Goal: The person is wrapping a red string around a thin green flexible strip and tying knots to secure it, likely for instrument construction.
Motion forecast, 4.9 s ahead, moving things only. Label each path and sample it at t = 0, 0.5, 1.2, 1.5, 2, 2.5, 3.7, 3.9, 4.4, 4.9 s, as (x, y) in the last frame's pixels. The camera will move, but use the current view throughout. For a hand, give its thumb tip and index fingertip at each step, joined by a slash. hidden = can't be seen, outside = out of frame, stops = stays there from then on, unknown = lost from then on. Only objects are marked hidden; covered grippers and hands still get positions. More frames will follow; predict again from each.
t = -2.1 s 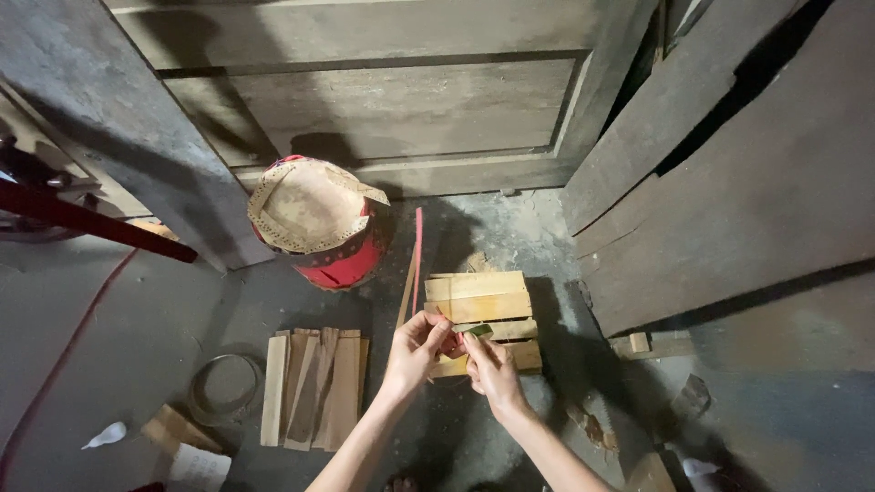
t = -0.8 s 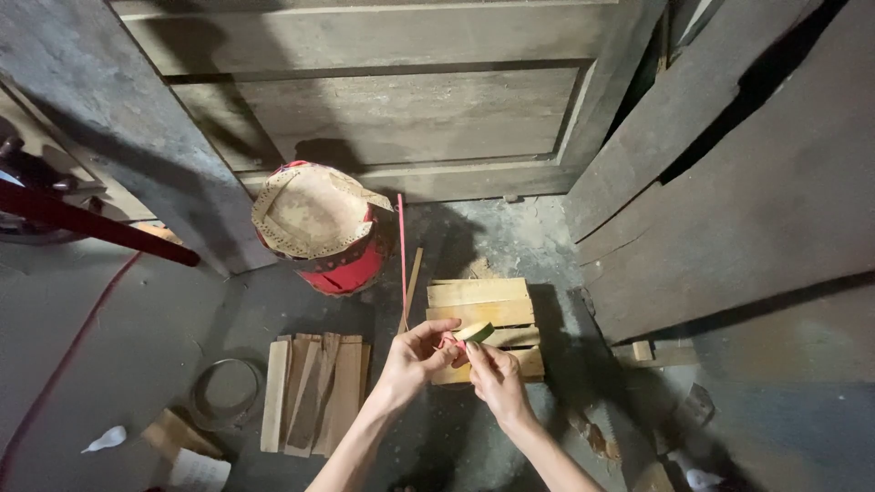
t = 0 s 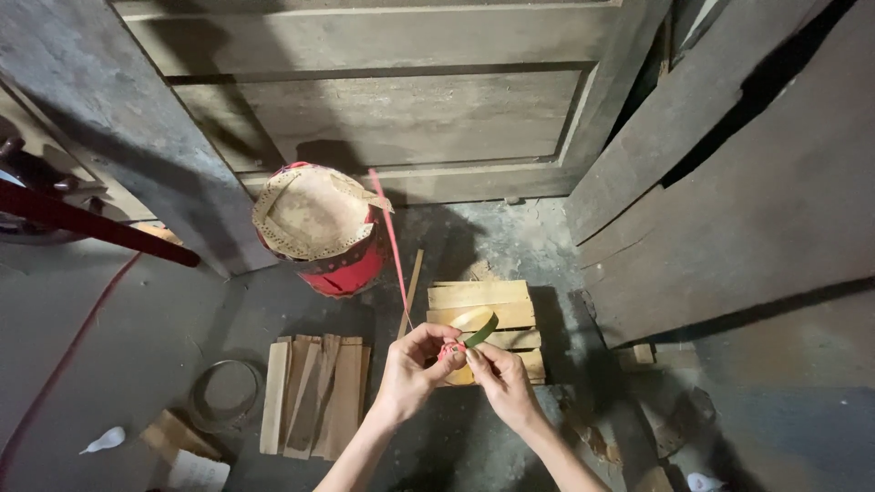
red binding string: (402, 287) (389, 291) (421, 295) (394, 298) (394, 296) (408, 295) (410, 293) (396, 304) (399, 300) (426, 296)
left hand: (462, 358)/(460, 338) (458, 367)/(456, 343) (457, 357)/(458, 343) (457, 361)/(463, 345) (454, 361)/(463, 351) (449, 351)/(451, 333) (443, 344)/(447, 344) (445, 359)/(454, 339) (447, 345)/(453, 350) (442, 344)/(448, 341)
right hand: (470, 358)/(469, 374) (471, 358)/(459, 363) (472, 350)/(462, 359) (476, 351)/(462, 359) (474, 353)/(458, 357) (470, 350)/(460, 358) (465, 364)/(465, 381) (468, 365)/(468, 380) (460, 365)/(453, 373) (457, 357)/(458, 383)

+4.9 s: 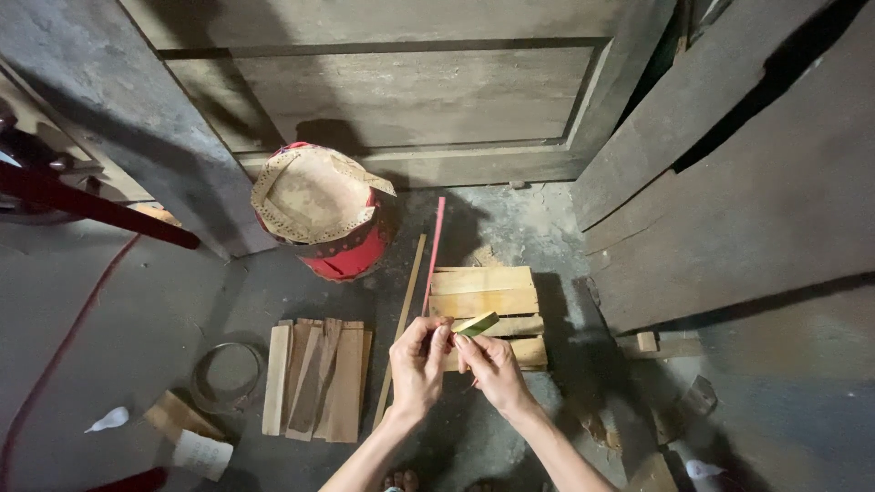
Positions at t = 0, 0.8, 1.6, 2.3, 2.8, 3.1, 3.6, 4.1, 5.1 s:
red binding string: (429, 280) (393, 296) (405, 294) (444, 297) (432, 299) (410, 299) (412, 295) (378, 318) (373, 338)
left hand: (446, 329)/(452, 326) (434, 324)/(451, 339) (439, 324)/(452, 329) (438, 323)/(449, 336) (456, 350)/(458, 338) (456, 360)/(460, 337) (453, 355)/(457, 331) (447, 347)/(447, 320) (447, 343)/(448, 327)
right hand: (461, 342)/(461, 368) (464, 355)/(458, 357) (464, 355)/(457, 353) (469, 354)/(462, 349) (472, 352)/(464, 347) (473, 347)/(468, 347) (476, 342)/(466, 342) (459, 349)/(455, 347) (461, 350)/(450, 345)

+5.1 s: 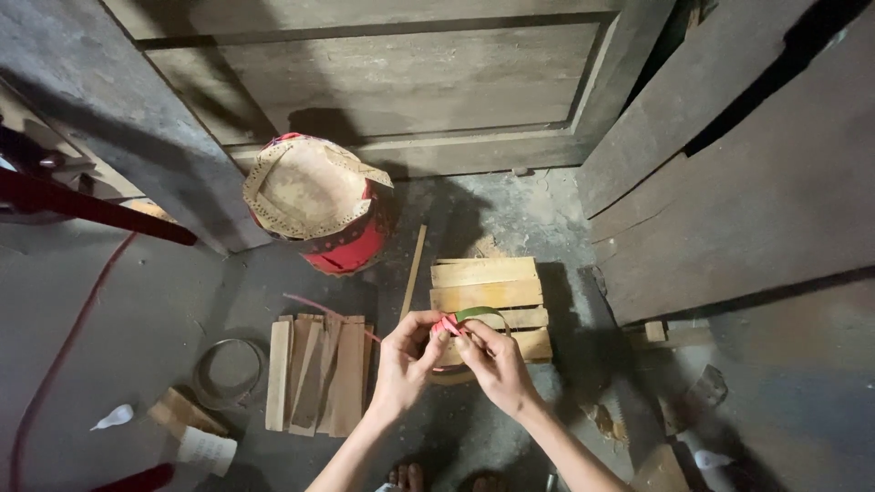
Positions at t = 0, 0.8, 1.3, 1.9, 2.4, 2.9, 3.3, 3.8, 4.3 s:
red binding string: (369, 333) (393, 313) (398, 308) (403, 308) (399, 306) (380, 311) (383, 313) (385, 321) (382, 328)
left hand: (445, 337)/(447, 321) (457, 353)/(458, 334) (455, 354)/(455, 336) (448, 347)/(453, 345) (447, 327)/(448, 337) (441, 322)/(442, 333) (443, 325)/(445, 333) (456, 348)/(454, 326) (458, 347)/(460, 340)
right hand: (460, 344)/(449, 338) (469, 343)/(462, 347) (468, 342)/(459, 348) (465, 350)/(461, 364) (460, 354)/(458, 360) (457, 349)/(450, 330) (457, 346)/(449, 341) (463, 342)/(460, 342) (463, 340)/(462, 340)

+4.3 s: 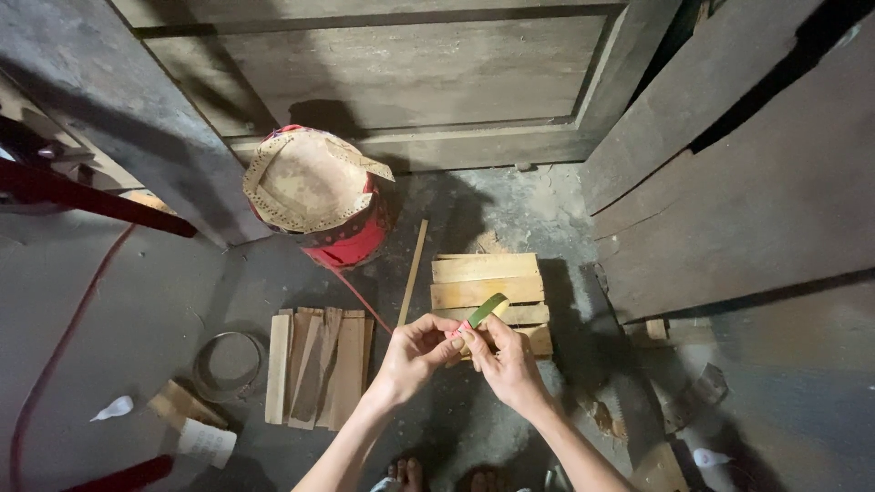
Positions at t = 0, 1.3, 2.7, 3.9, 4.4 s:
green bamboo strip hoop: (479, 321) (481, 337) (492, 371) stops
red binding string: (383, 323) (385, 321) (367, 342) stops
left hand: (459, 343)/(462, 336) (448, 341)/(459, 331) (460, 367)/(481, 341) (461, 378)/(460, 361) (457, 374)/(459, 354)
right hand: (465, 336)/(464, 336) (466, 344)/(467, 349) (489, 359)/(480, 368) (488, 361)/(482, 370) (484, 365)/(479, 377)

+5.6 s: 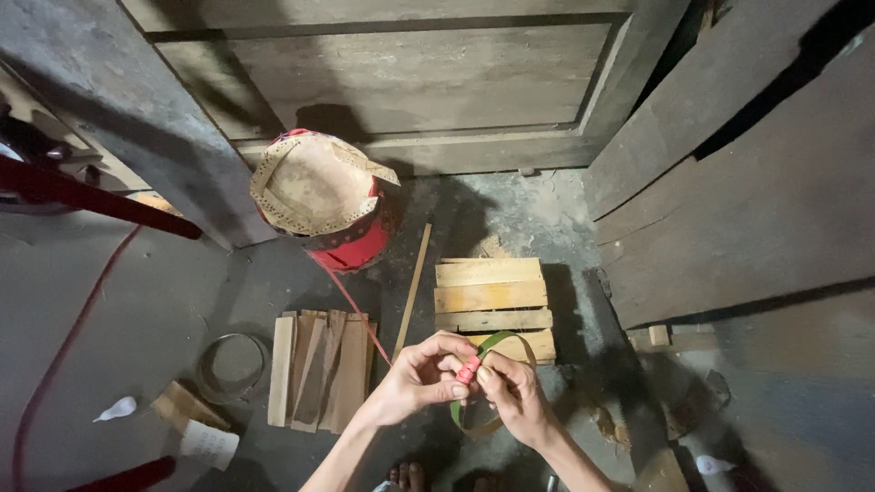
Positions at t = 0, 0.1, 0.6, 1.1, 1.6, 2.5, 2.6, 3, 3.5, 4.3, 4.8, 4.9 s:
green bamboo strip hoop: (492, 381) (488, 382) (486, 386) (487, 383) (489, 379) (510, 379) (514, 379) (512, 378) (489, 357) (489, 385) (480, 376) (477, 373)
red binding string: (376, 342) (373, 344) (372, 349) (371, 349) (373, 346) (395, 336) (396, 341) (396, 335) (394, 329) (389, 333) (451, 376) (451, 376)
left hand: (464, 391)/(472, 355) (462, 392)/(470, 354) (459, 387)/(468, 350) (463, 390)/(470, 357) (467, 393)/(470, 361) (470, 362)/(484, 357) (467, 358)/(482, 355) (457, 347)/(463, 362) (455, 362)/(471, 351) (450, 350)/(465, 343) stops
right hand: (482, 375)/(474, 384) (482, 374)/(472, 384) (480, 373)/(476, 388) (480, 374)/(476, 389) (483, 379)/(481, 393) (478, 375)/(479, 381) (477, 373)/(476, 378) (465, 373)/(457, 371) (473, 371)/(460, 362) (465, 374)/(465, 382) stops

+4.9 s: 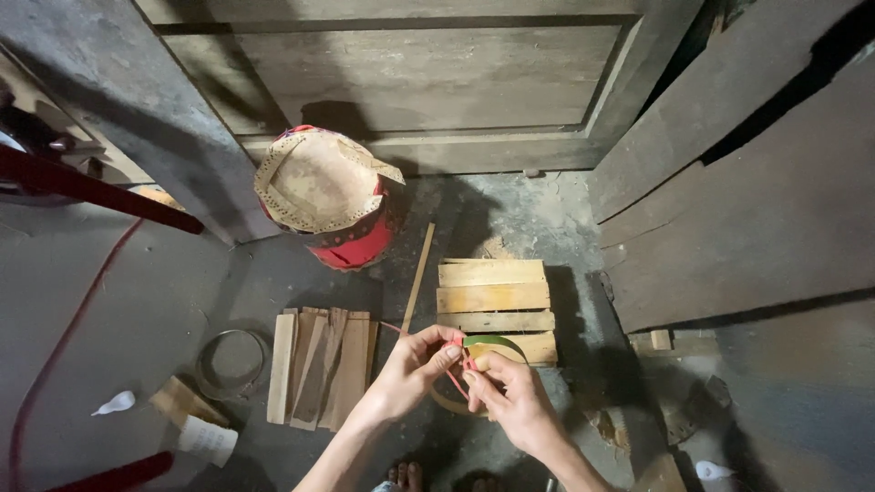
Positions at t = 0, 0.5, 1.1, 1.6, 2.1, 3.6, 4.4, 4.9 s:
green bamboo strip hoop: (479, 373) (474, 355) (471, 342) (475, 353) (459, 354) (480, 383) (474, 340) (483, 349)
red binding string: (453, 376) (462, 345) (439, 327) (515, 407) (533, 416) (557, 413) (443, 326) (401, 335)
left hand: (457, 350)/(467, 344) (458, 349)/(465, 340) (456, 352)/(460, 336) (465, 376)/(479, 356) (470, 391)/(478, 372) (465, 377)/(470, 366) (422, 328)/(436, 324) (445, 347)/(450, 334)
right hand: (470, 382)/(468, 384) (473, 385)/(466, 344) (480, 380)/(466, 386) (500, 353)/(490, 374) (483, 336)/(488, 358) (471, 340)/(482, 353) (471, 355)/(457, 327) (454, 357)/(453, 344)

